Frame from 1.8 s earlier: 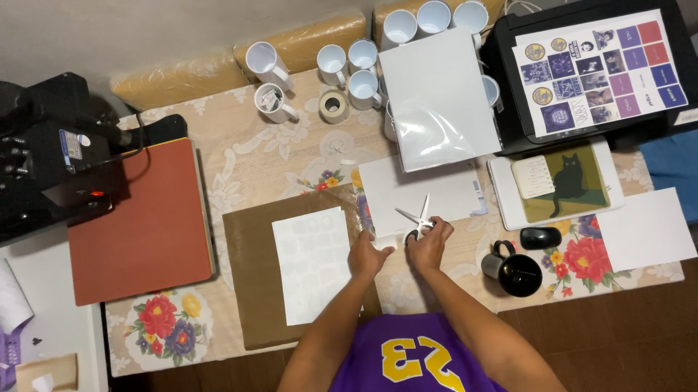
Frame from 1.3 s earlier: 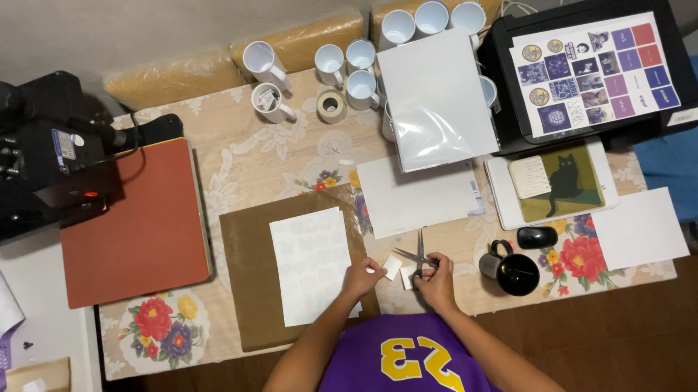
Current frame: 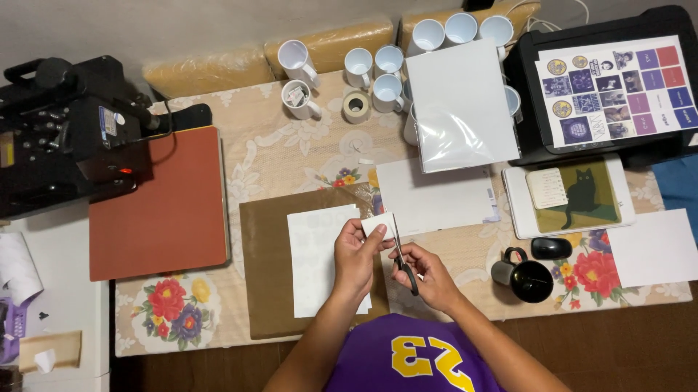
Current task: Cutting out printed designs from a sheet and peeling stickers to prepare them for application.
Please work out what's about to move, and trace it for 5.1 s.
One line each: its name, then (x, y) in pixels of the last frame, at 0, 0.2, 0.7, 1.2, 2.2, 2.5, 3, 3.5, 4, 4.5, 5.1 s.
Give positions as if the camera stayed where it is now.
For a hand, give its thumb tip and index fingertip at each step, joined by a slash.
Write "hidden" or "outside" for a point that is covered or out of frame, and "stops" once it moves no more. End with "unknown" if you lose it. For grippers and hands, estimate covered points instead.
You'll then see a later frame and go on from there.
left hand: (381, 226)/(373, 225) (382, 228)/(374, 226) (385, 228)/(376, 227) (375, 222)/(367, 221) (388, 229)/(378, 231) (389, 230)/(378, 230) (382, 227)/(373, 225) (368, 220)/(377, 224) (377, 222)/(382, 225) stops

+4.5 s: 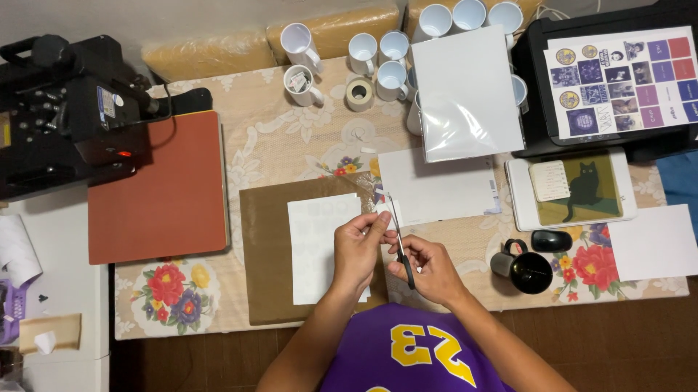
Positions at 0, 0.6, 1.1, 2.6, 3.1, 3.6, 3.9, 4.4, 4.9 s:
black-handled scissors: (400, 247) (399, 242) (399, 250) (399, 244) (413, 272) (441, 255) (424, 225) (402, 190) (404, 186)
small white paper piece: (387, 213) (383, 211) (382, 209) (379, 207) (360, 209) (376, 202) (380, 196) hidden hidden
left hand: (385, 212)/(389, 217) (384, 211)/(385, 218) (380, 214)/(381, 212) (379, 212)/(379, 211) (358, 210)/(354, 205) (382, 209)/(375, 200) (378, 206)/(377, 199) (382, 198)/(382, 188) (377, 194)/(378, 193)
right hand: (388, 265)/(391, 253) (387, 264)/(392, 252) (386, 267)/(389, 255) (386, 266)/(392, 256) (403, 286)/(405, 285) (428, 266)/(436, 260) (421, 243)/(424, 222) (396, 202)/(404, 187) (397, 195)/(408, 184)

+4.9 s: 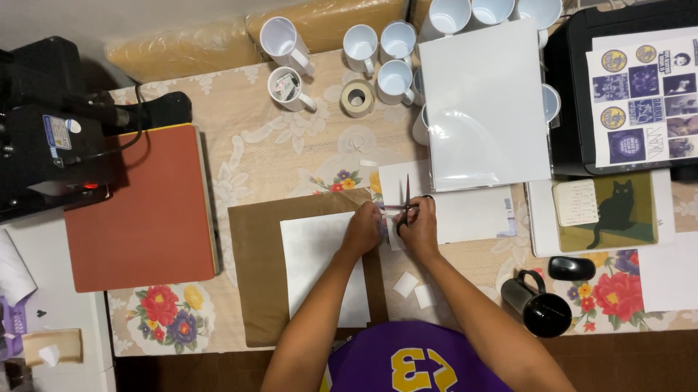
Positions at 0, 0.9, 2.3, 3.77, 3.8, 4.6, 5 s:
black-handled scissors: (407, 208) (418, 211) (416, 235) (451, 278) (450, 279) (438, 273) (437, 281)
small white paper piece: hidden hidden (357, 155) (353, 178) stops
left hand: (377, 216)/(378, 214) (383, 217)/(382, 213) (360, 153)/(350, 149) (408, 290)/(403, 279) (408, 289)/(403, 280) (396, 310)/(405, 269) (411, 292)/(411, 275)
right hand: (398, 217)/(411, 205) (410, 220)/(423, 211) (400, 251)/(416, 235) (434, 290)/(454, 277) (433, 291)/(452, 278) (416, 293)/(441, 265) (420, 301)/(441, 275)

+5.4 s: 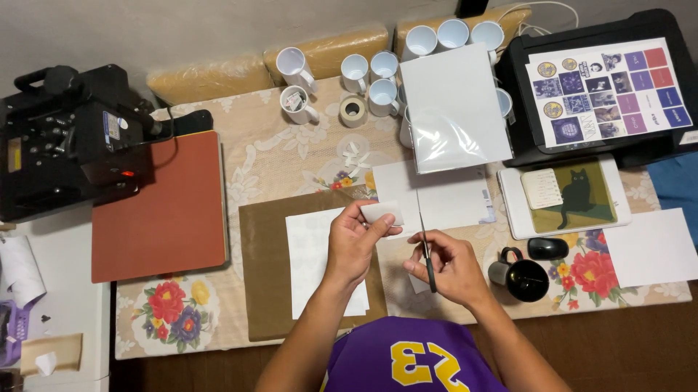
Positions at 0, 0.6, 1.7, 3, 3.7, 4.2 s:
black-handled scissors: (425, 249) (420, 254) (417, 244) (373, 227) (388, 235) (388, 237)
small white paper piece: (382, 213) (395, 218) (396, 218) (337, 206) (362, 213) (363, 213)
left hand: (389, 218)/(383, 206) (407, 219)/(397, 213) (407, 218)/(397, 217) (342, 211)/(338, 207) (367, 218)/(363, 212) (366, 218)/(363, 211)
right hand: (406, 267)/(411, 244) (403, 273)/(406, 260) (397, 264)/(404, 258) (359, 248)/(367, 238) (375, 262)/(381, 251) (375, 262)/(380, 252)

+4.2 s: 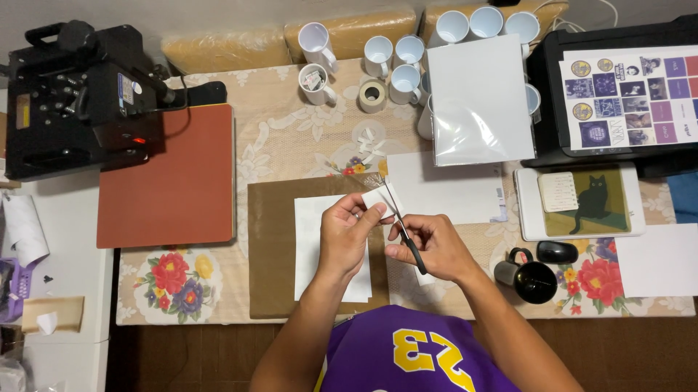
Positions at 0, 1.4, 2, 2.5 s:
black-handled scissors: (402, 228) (393, 213) (386, 204) (390, 212)
small white paper piece: (381, 201) (376, 187) (361, 173) (376, 179)
left hand: (381, 206)/(378, 199) (380, 193)/(375, 188) (363, 180)/(358, 176) (375, 187)/(371, 182)
right hand: (388, 252)/(393, 242) (378, 236)/(387, 233) (371, 222)/(382, 223) (374, 229)/(385, 231)

